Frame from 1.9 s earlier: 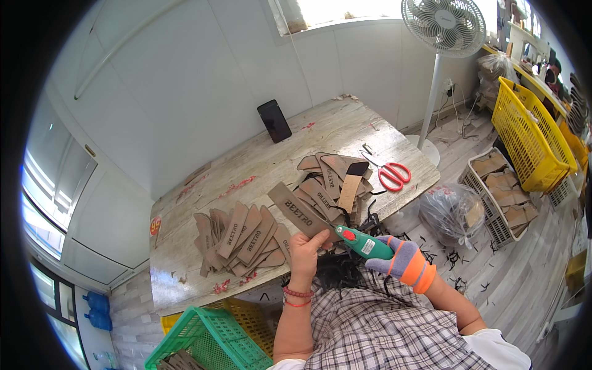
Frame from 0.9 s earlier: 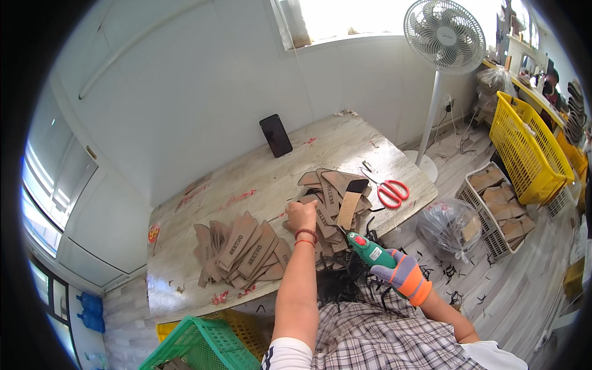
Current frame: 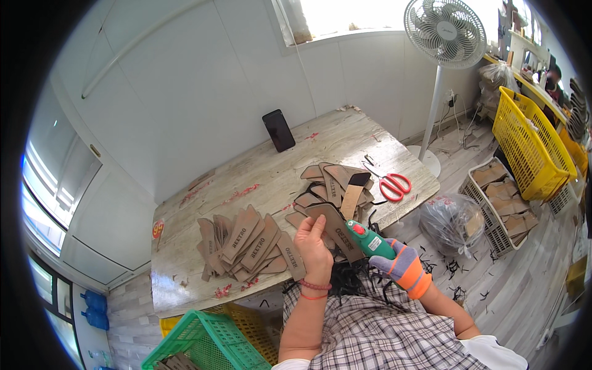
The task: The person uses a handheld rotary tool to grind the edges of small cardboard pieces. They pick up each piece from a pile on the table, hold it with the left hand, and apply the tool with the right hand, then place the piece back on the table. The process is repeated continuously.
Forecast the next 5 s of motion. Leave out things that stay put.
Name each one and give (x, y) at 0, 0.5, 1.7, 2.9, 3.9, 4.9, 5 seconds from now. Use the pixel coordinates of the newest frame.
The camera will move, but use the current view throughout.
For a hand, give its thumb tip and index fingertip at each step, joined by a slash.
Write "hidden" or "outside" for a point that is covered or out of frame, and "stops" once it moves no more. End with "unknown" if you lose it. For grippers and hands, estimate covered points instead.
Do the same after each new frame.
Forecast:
brown BEETRO piece: (337, 232) (340, 241) (294, 227) (245, 244) stops
brown BEETRO piece: hidden hidden (316, 210) (306, 213) (341, 233) (335, 237) (335, 237)
left hand: (320, 217)/(319, 220) (329, 224)/(330, 222) (286, 219)/(283, 216) (296, 203)/(290, 199) (326, 223)/(322, 223) (329, 228)/(330, 223) (330, 229)/(330, 224)

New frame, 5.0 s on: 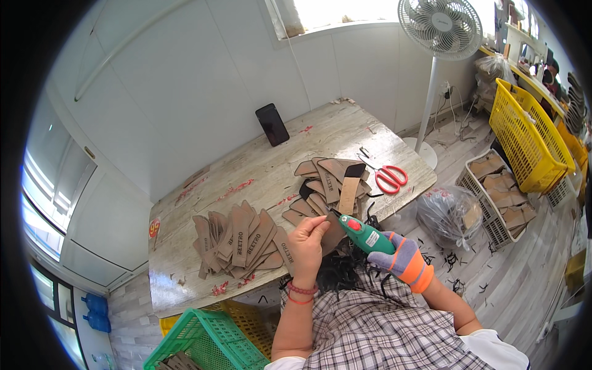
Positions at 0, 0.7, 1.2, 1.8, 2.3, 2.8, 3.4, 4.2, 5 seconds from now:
brown BEETRO piece: (331, 231) (323, 231) (238, 213) (224, 228) stops
brown BEETRO piece: hidden hidden (310, 214) (302, 213) (307, 222) (330, 227) (324, 232) (331, 232) (324, 237)
left hand: (325, 223)/(326, 218) (320, 220)/(321, 216) (249, 206)/(242, 199) (288, 203)/(282, 203) (289, 209)/(290, 211) (310, 211)/(312, 212) (317, 214)/(320, 213) (326, 221)/(329, 220) (325, 229)/(321, 225)

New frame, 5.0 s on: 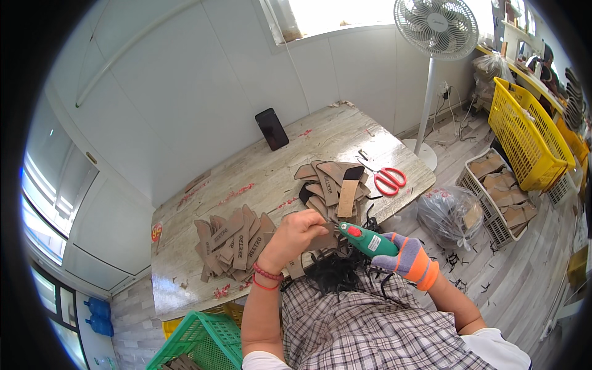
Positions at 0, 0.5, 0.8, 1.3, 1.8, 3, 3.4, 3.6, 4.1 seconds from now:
brown BEETRO piece: (322, 240) (303, 244) (227, 234) stops
brown BEETRO piece: (304, 230) (304, 230) (304, 230) (309, 234) (281, 210) (335, 241) (320, 229) (323, 229) (331, 234)
left hand: (324, 231)/(320, 228) (305, 234)/(302, 230) (271, 213)/(257, 200) (301, 225)/(289, 214) (283, 214)/(280, 210) (321, 223)/(323, 223) (310, 219)/(314, 217) (316, 221)/(316, 220) (321, 222)/(320, 222)

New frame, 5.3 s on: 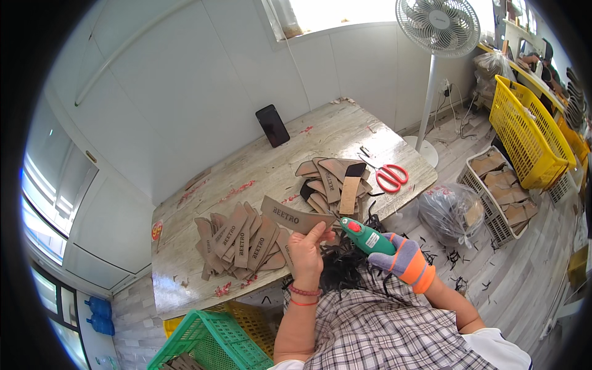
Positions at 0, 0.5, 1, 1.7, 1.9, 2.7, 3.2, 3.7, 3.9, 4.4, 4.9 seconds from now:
green handheld rotary tool: (367, 238) (377, 235) (377, 239) (365, 239) (369, 237) (373, 235) (370, 235) (371, 230) (377, 227) (371, 239) (368, 240)
brown BEETRO piece: (294, 218) (227, 230) stops
brown BEETRO piece: hidden hidden (320, 212) (325, 227) (332, 226) (333, 235) (330, 225) (338, 229) (310, 207) (306, 216) (294, 217)
left hand: (321, 223)/(324, 223) (268, 210)/(271, 209) (312, 201)/(309, 207) (305, 215)/(301, 214) (313, 215)/(309, 214) (323, 218)/(320, 213) (320, 218)/(319, 211) (331, 222)/(330, 220) (301, 205)/(300, 205) (318, 225)/(318, 225) (322, 223)/(322, 221)
right hand: (368, 259)/(375, 243) (379, 255)/(383, 243) (379, 256)/(384, 245) (365, 259)/(375, 243) (369, 257)/(377, 243) (373, 255)/(379, 239) (372, 257)/(377, 239) (375, 252)/(380, 235) (377, 249)/(382, 235) (372, 259)/(379, 243) (369, 261)/(377, 245)

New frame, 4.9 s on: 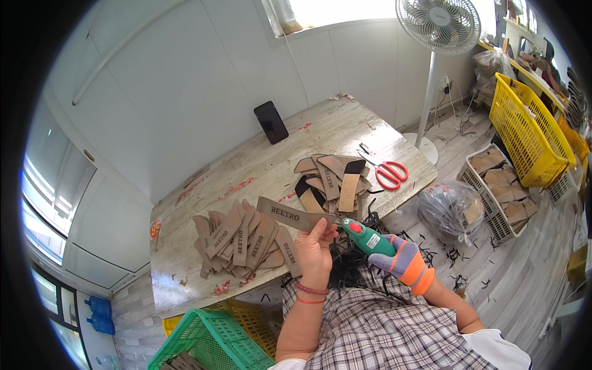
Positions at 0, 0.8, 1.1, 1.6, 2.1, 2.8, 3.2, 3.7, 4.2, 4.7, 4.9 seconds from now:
brown BEETRO piece: (292, 216) (235, 215) (236, 224) stops
brown BEETRO piece: (310, 199) (310, 199) (313, 204) (310, 203) (309, 227) (337, 230) (342, 239) (327, 224) (335, 231) (327, 230) (323, 230)
left hand: (321, 221)/(321, 219) (268, 208)/(269, 208) (308, 194)/(290, 188) (305, 195)/(295, 192) (295, 212)/(295, 208) (321, 215)/(318, 218) (330, 220)/(330, 219) (319, 217)/(321, 211) (330, 224)/(332, 220) (325, 223)/(322, 221) (322, 222)/(320, 221)

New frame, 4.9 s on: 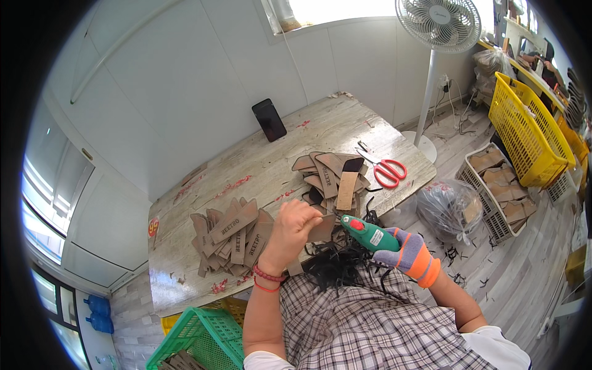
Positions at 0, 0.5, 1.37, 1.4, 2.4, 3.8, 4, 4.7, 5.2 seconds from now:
brown BEETRO piece: (321, 228) (235, 219) (230, 227) (230, 227) (230, 227) (230, 227) (230, 227) (230, 227) hidden
brown BEETRO piece: hidden (319, 217) (296, 212) (299, 213) (336, 227) (321, 215) (285, 179) (297, 214) (228, 223)
left hand: (320, 220)/(317, 219) (253, 204)/(249, 200) (274, 206)/(271, 208) (275, 206)/(273, 208) (316, 209)/(319, 209) (314, 206)/(313, 205) (271, 202)/(272, 202) (319, 219)/(323, 219) (270, 206)/(272, 207)

